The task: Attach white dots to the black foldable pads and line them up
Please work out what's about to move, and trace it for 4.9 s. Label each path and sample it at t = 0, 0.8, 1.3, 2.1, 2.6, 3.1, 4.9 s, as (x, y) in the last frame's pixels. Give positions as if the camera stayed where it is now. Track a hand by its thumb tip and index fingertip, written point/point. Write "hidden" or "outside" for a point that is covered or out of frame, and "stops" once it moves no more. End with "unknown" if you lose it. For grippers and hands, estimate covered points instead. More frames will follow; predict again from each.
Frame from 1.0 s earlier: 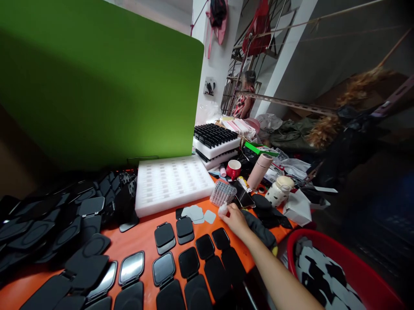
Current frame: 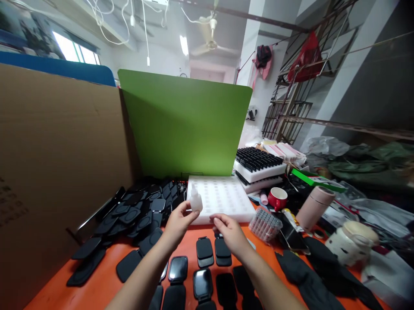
small white glue bottle: (195, 200) (184, 181) (213, 283) (283, 245) (278, 247) (268, 245) (267, 246)
black foldable pad: (227, 293) (227, 293) (227, 293) (227, 293) (227, 293) (227, 293) outside
left hand: (200, 211)/(199, 203) (188, 190)/(188, 186) (220, 294)/(216, 280) outside outside outside outside
right hand: (215, 219)/(209, 218) (220, 255)/(215, 257) (228, 278)/(211, 287) (288, 240)/(280, 239) (275, 245)/(274, 240) (263, 246)/(266, 242) (221, 309)/(223, 295)

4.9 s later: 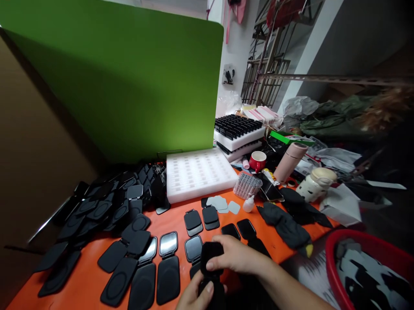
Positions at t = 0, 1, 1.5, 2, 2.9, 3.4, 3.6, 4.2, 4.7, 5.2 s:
gray and yellow cloth: (285, 226) (285, 226) (285, 226) (276, 223) (241, 244) (226, 255) (230, 254) (189, 258) (172, 269) (165, 275)
black foldable pad: (212, 269) (222, 271) (214, 246) stops
black foldable pad with ring: (128, 261) (128, 261) (128, 261) (128, 261) (128, 261) (128, 261) (130, 259) (128, 268) outside outside
left hand: (215, 286)/(218, 269) outside (227, 297)/(237, 274) (229, 293)/(237, 271) (230, 295)/(238, 271) (147, 262)/(145, 246) (136, 265)/(128, 249) (133, 273)/(130, 256) outside/(79, 304) (126, 309)/(127, 288)
right hand: (208, 272)/(210, 258) (218, 229)/(221, 239) (238, 225)/(236, 224) (277, 229)/(274, 220) (229, 252)/(223, 240) (215, 271)/(207, 254) (214, 261)/(208, 254) (164, 270)/(160, 260) (138, 280)/(136, 257) outside/(127, 282)

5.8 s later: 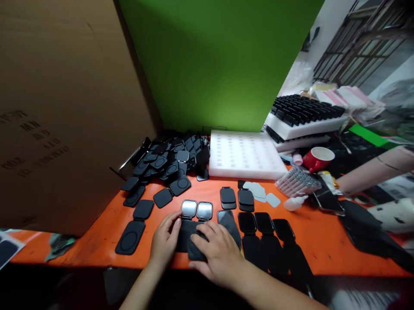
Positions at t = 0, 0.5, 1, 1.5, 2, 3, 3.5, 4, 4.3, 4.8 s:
gray and yellow cloth: (217, 240) (231, 251) (253, 250) (274, 262) (327, 256) (342, 234) stops
black foldable pad: (290, 246) (290, 246) (290, 246) (290, 246) (290, 246) (264, 247) (233, 252) (226, 224) (227, 199) (226, 135)
left hand: (180, 221)/(183, 213) (193, 231)/(196, 219) (227, 241)/(233, 229) (246, 251)/(251, 232) (245, 249)/(249, 235) (263, 268)/(266, 251) (228, 242)/(234, 229) (221, 215)/(217, 202) (222, 199)/(227, 198) (232, 171)/(233, 158)
right hand: (191, 271)/(191, 244) (223, 288)/(218, 248) (253, 276)/(250, 243) (296, 285)/(278, 256) (355, 268)/(344, 243) (266, 253)/(268, 227) (234, 257)/(231, 233) (230, 230)/(226, 223) (237, 202)/(234, 200) (229, 133)/(229, 132)

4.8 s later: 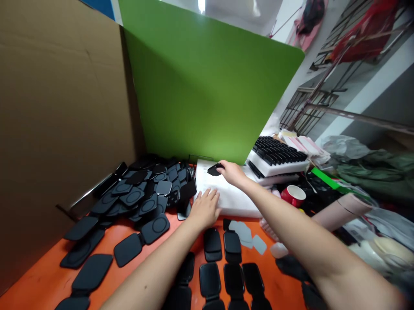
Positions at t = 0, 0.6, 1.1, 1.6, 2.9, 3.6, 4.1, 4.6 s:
black foldable pad: (215, 170) (205, 159) stops
folded black pad: (213, 245) (213, 245) (213, 245) (213, 241) (206, 162) stops
folded black pad: (233, 246) (233, 246) (233, 246) (233, 246) (233, 246) (233, 246) (234, 244) (220, 234)
left hand: (220, 210)/(221, 195) (221, 209)/(217, 190) (220, 210)/(218, 192) (214, 248)/(211, 228) (206, 162)/(208, 157) (205, 178)/(213, 174) (229, 287)/(231, 254) (218, 232)/(221, 224)
right hand: (219, 168)/(218, 167) (204, 158)/(205, 157) (202, 162)/(203, 158) (226, 224)/(223, 221) (207, 159)/(206, 161) (228, 186)/(225, 187) (235, 252)/(232, 231) (228, 233)/(223, 219)

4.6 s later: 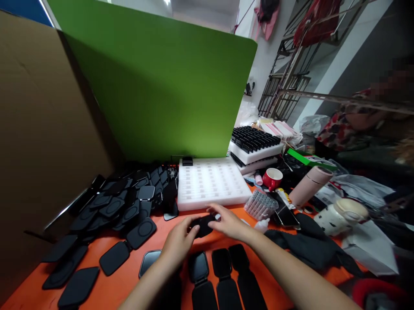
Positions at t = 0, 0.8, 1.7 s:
folded black pad: (202, 226) (186, 162) (189, 161)
left hand: (198, 224)/(202, 216) (186, 163)/(187, 157) (190, 169)/(191, 164)
right hand: (208, 223)/(204, 212) (189, 160)/(186, 160) (190, 167)/(190, 165)

